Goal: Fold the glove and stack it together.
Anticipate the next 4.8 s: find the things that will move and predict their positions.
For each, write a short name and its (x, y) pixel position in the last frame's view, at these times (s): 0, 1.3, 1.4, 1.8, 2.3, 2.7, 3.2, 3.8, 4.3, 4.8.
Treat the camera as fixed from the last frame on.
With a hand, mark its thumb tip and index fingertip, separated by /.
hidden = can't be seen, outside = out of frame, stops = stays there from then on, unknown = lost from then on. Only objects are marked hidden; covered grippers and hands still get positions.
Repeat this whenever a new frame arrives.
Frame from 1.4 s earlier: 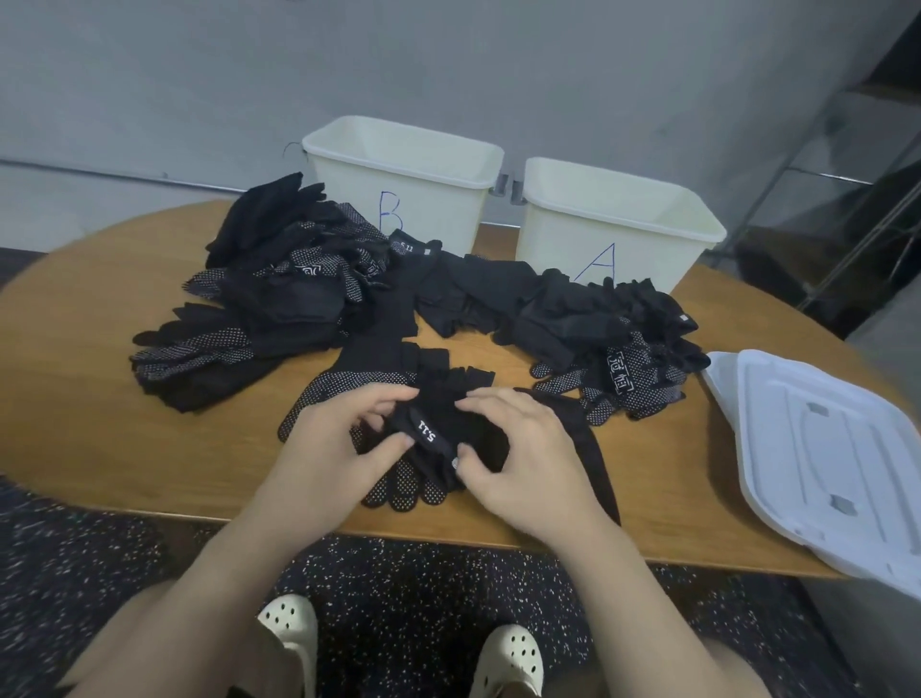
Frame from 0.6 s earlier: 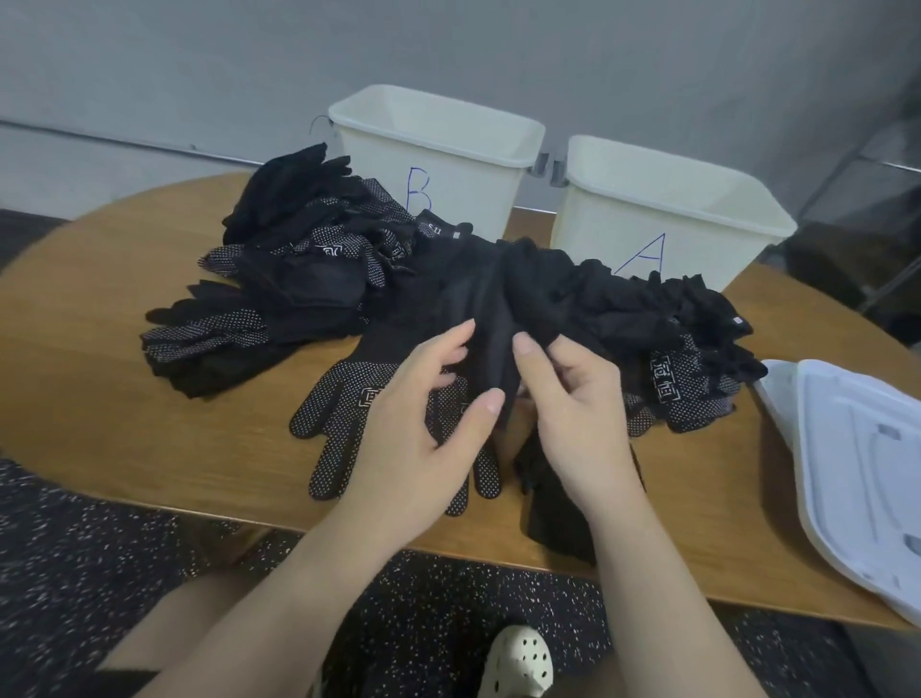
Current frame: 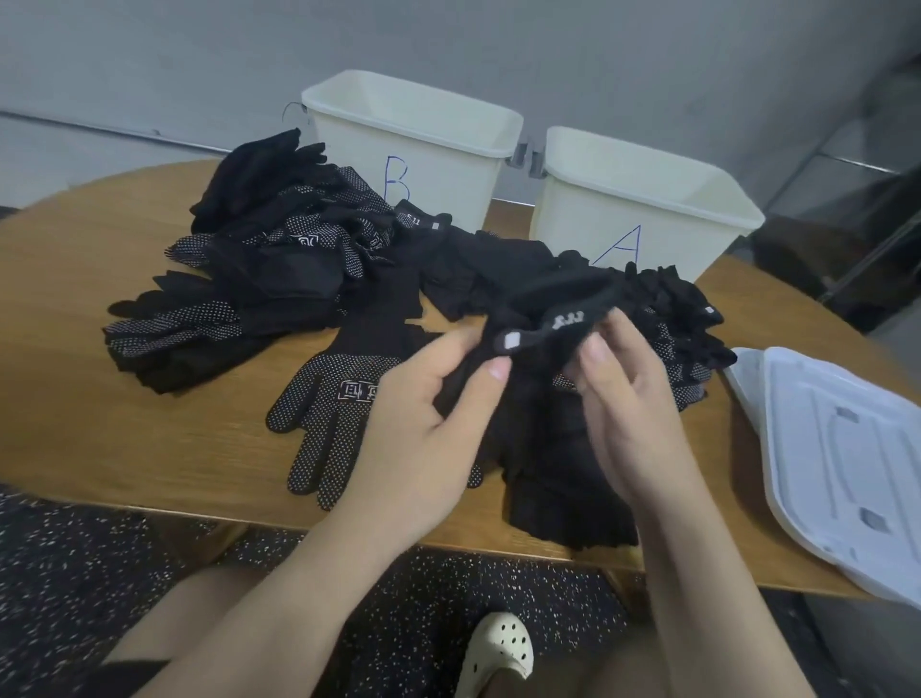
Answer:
black fingerless 5.11 glove: (532, 367) (600, 458) (596, 459) (591, 463) (608, 462) (646, 505) stops
left hand: (495, 359)/(519, 339) (518, 437)/(487, 460) (517, 433)/(490, 453) (528, 407)/(538, 387) (563, 465)/(559, 393) (560, 472)/(547, 392) (564, 474)/(559, 404) (504, 424)/(503, 379) (431, 439)/(414, 365) (436, 432)/(418, 388)
right hand: (575, 334)/(554, 305) (584, 402)/(600, 423) (583, 402)/(600, 422) (580, 403)/(599, 405) (608, 413)/(608, 369) (550, 438)/(563, 381) (569, 447)/(580, 390) (616, 385)/(636, 343) (633, 315)/(630, 308) (631, 326)/(628, 335)

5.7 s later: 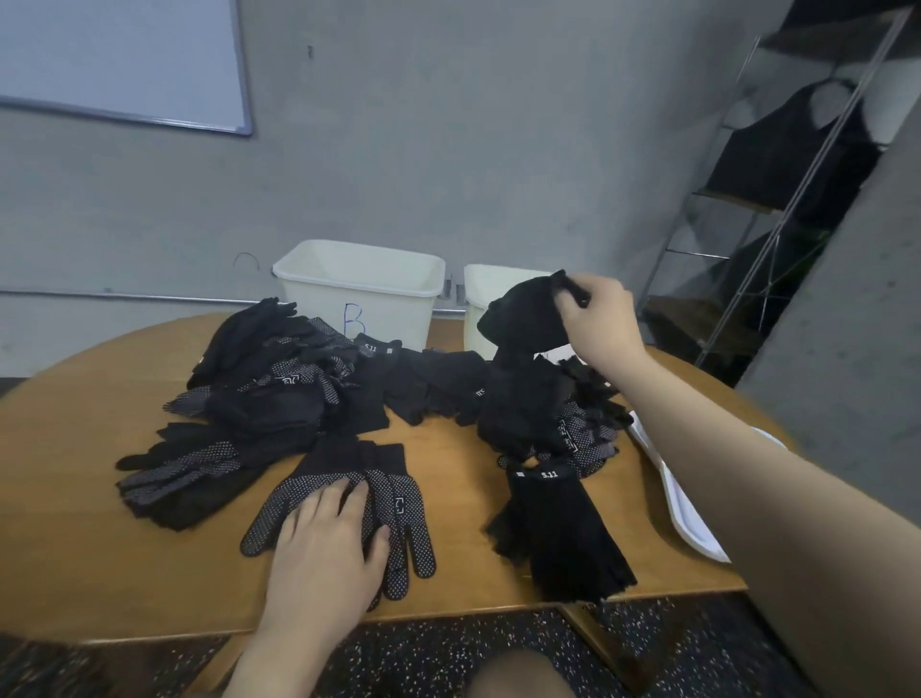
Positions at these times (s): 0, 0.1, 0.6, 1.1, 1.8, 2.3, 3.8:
black fingerless 5.11 glove: (525, 317) (519, 313) (426, 427) (392, 509) (383, 522) (356, 513) (374, 513)
black fingerless 5.11 glove: hidden hidden (445, 508) (445, 508) (445, 508) (445, 508) (479, 459)
left hand: (385, 513)/(361, 468) (380, 515)/(356, 469) (392, 459)/(398, 441) (377, 478)/(377, 462) (379, 478)/(384, 470) (335, 478)/(316, 444) (515, 493)/(488, 459)
right hand: (564, 291)/(574, 314) (558, 284)/(570, 314) (477, 398)/(453, 394) (502, 523)/(520, 472) (437, 433)/(431, 426) (399, 475)/(393, 475) (480, 432)/(471, 450)

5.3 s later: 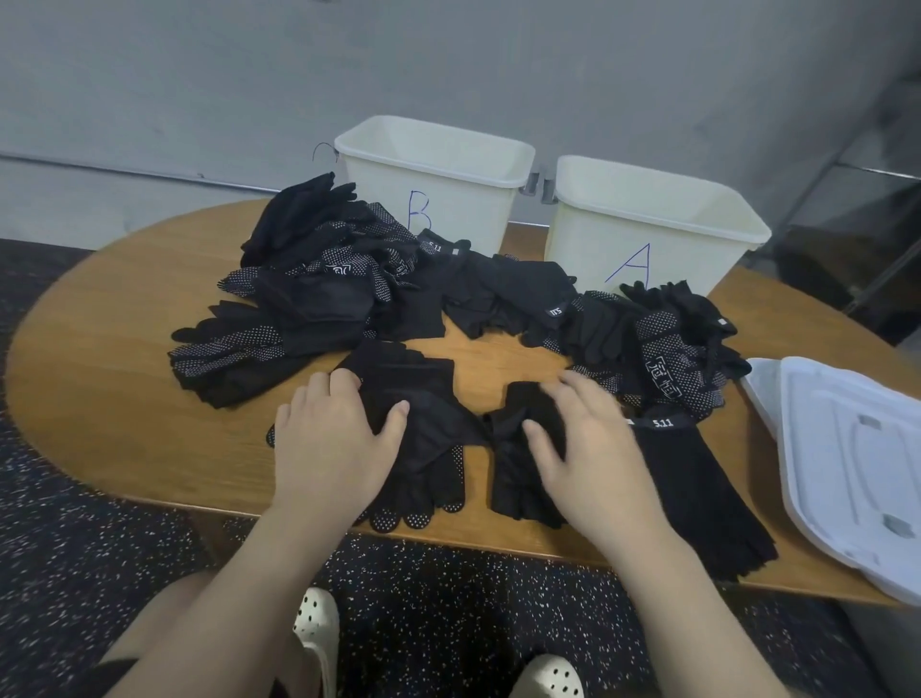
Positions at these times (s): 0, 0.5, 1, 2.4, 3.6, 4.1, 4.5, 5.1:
black fingerless 5.11 glove: (410, 425) (420, 423) (429, 426) (572, 426) (555, 436) (547, 434) (542, 435) (602, 424)
left hand: (402, 401)/(354, 388) (398, 402)/(379, 387) (419, 408)/(439, 393) (524, 393)/(517, 398) (528, 413)/(523, 371) (558, 462)/(535, 373) (572, 482)/(534, 374) (554, 400)/(520, 354)
right hand: (528, 424)/(547, 383) (504, 432)/(515, 377) (480, 453)/(478, 402) (590, 367)/(596, 368) (565, 416)/(575, 394) (563, 411)/(574, 382) (547, 401)/(572, 411) (597, 379)/(613, 383)

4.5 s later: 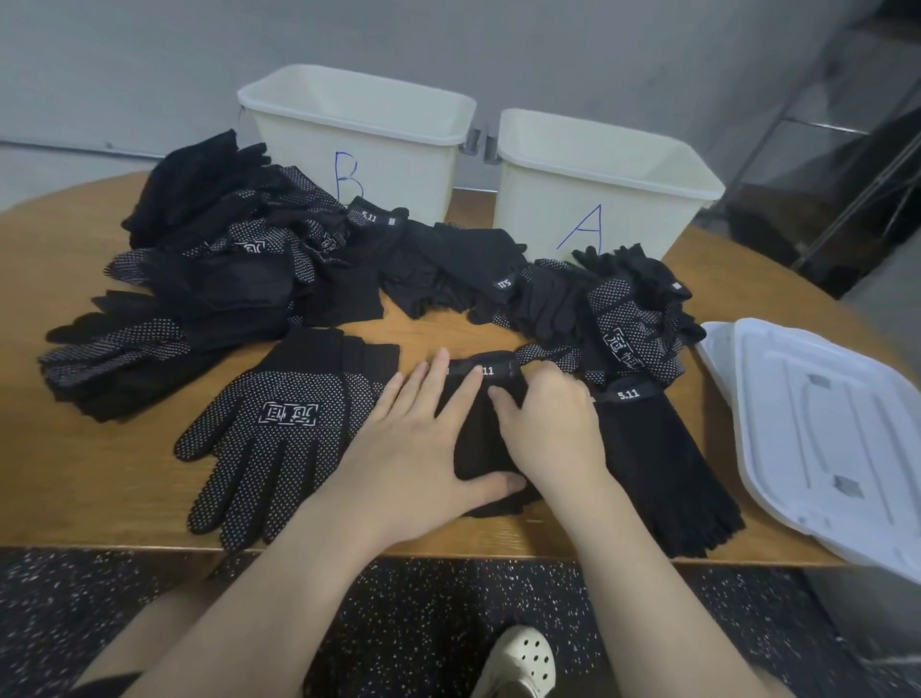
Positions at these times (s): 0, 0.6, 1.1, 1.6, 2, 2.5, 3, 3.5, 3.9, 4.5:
black fingerless 5.11 glove: (482, 429) (531, 424) (664, 467) (656, 464) (645, 463) (621, 461) stops
black dotted-grip glove with white logo: (630, 341) (630, 341) (630, 341) (630, 341) (630, 341) (630, 341) (630, 341) (630, 341) (628, 334) (668, 311)
left hand: (522, 474)/(479, 356) (495, 388)/(460, 335) (620, 440)/(602, 404) (604, 442)/(595, 407) (602, 426)/(577, 375) (621, 468)/(600, 380) (621, 490)/(588, 377) (595, 460)/(577, 379) (592, 459)/(583, 377) (590, 467)/(586, 382)
right hand: (496, 384)/(523, 392) (544, 360)/(562, 362) (673, 404)/(678, 413) (669, 398)/(668, 391) (663, 406)/(660, 390) (629, 412)/(624, 387) (627, 408)/(618, 381) (602, 433)/(604, 373) (639, 356)/(654, 335) (687, 304)/(683, 297)

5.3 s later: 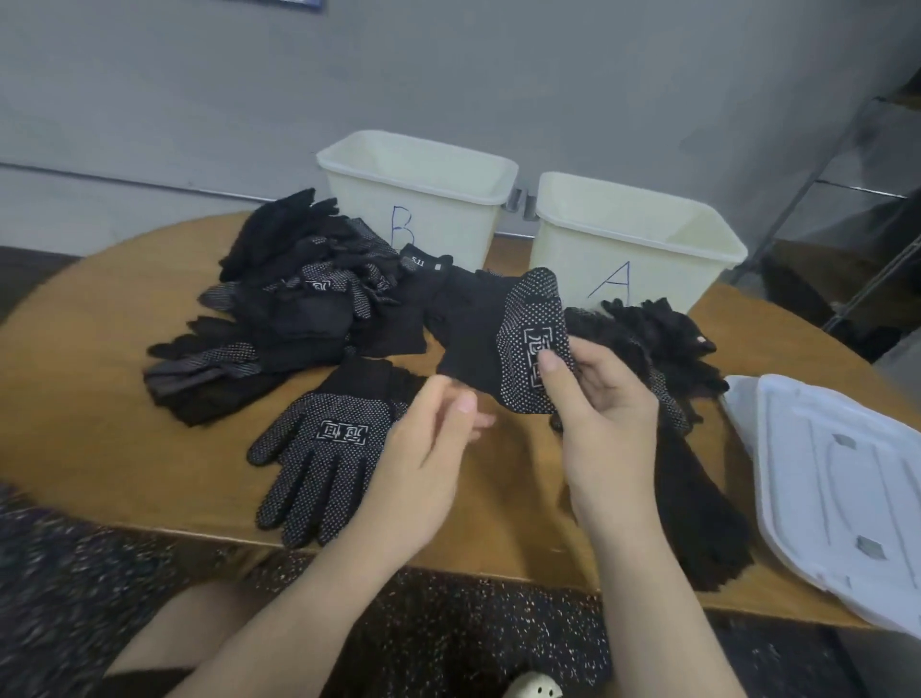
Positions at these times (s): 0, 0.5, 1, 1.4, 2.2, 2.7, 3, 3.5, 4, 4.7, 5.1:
black dotted-grip glove with white logo: (518, 345) (404, 370) (406, 408) (440, 386) (351, 425) (354, 425) (359, 425) (349, 424) (352, 427) (347, 442) (338, 437)
left hand: (468, 391)/(491, 393) (338, 373)/(354, 363) (386, 388)/(406, 373) (356, 422)/(388, 383) (271, 412)/(279, 421) (268, 412)/(264, 411) (264, 404)/(263, 415) (253, 408)/(253, 418) (264, 422)/(257, 430) (292, 447)/(264, 473) (304, 462)/(279, 481)
right hand: (545, 360)/(546, 341) (435, 404)/(442, 387) (389, 442)/(411, 376) (452, 374)/(468, 402) (361, 375)/(340, 362) (365, 370)/(369, 390) (373, 377)/(387, 392) (367, 373)/(379, 395) (379, 372)/(383, 395) (368, 416)/(384, 386) (291, 563)/(311, 516)

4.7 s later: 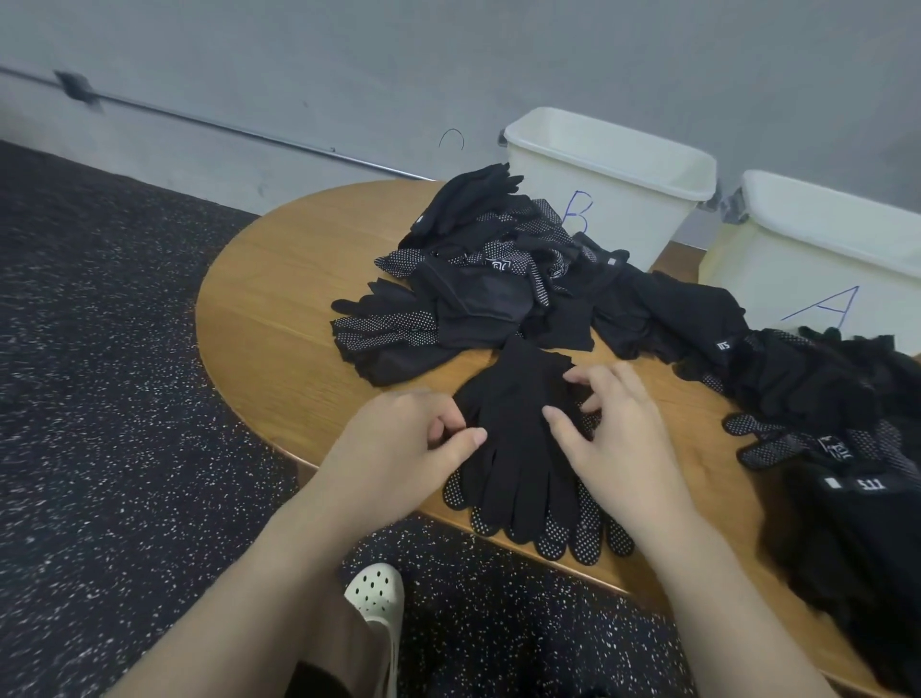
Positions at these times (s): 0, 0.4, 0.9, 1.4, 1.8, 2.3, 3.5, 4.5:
black dotted-grip glove with white logo: (518, 432) (522, 430) (520, 433) (527, 431) (540, 445) (548, 436) (530, 430) (526, 457)
left hand: (480, 428)/(451, 449) (493, 446)/(466, 461) (469, 451)/(451, 473) (462, 463)/(433, 488) (530, 413)/(539, 378) (563, 450)/(552, 362) (536, 377)/(519, 370) (515, 409)/(527, 386)
right hand: (546, 411)/(564, 381) (486, 550)/(492, 503) (498, 531)/(495, 505) (500, 535)/(491, 502) (519, 569)/(499, 542) (560, 499)/(542, 488) (510, 535)/(491, 456) (546, 556)/(535, 467)

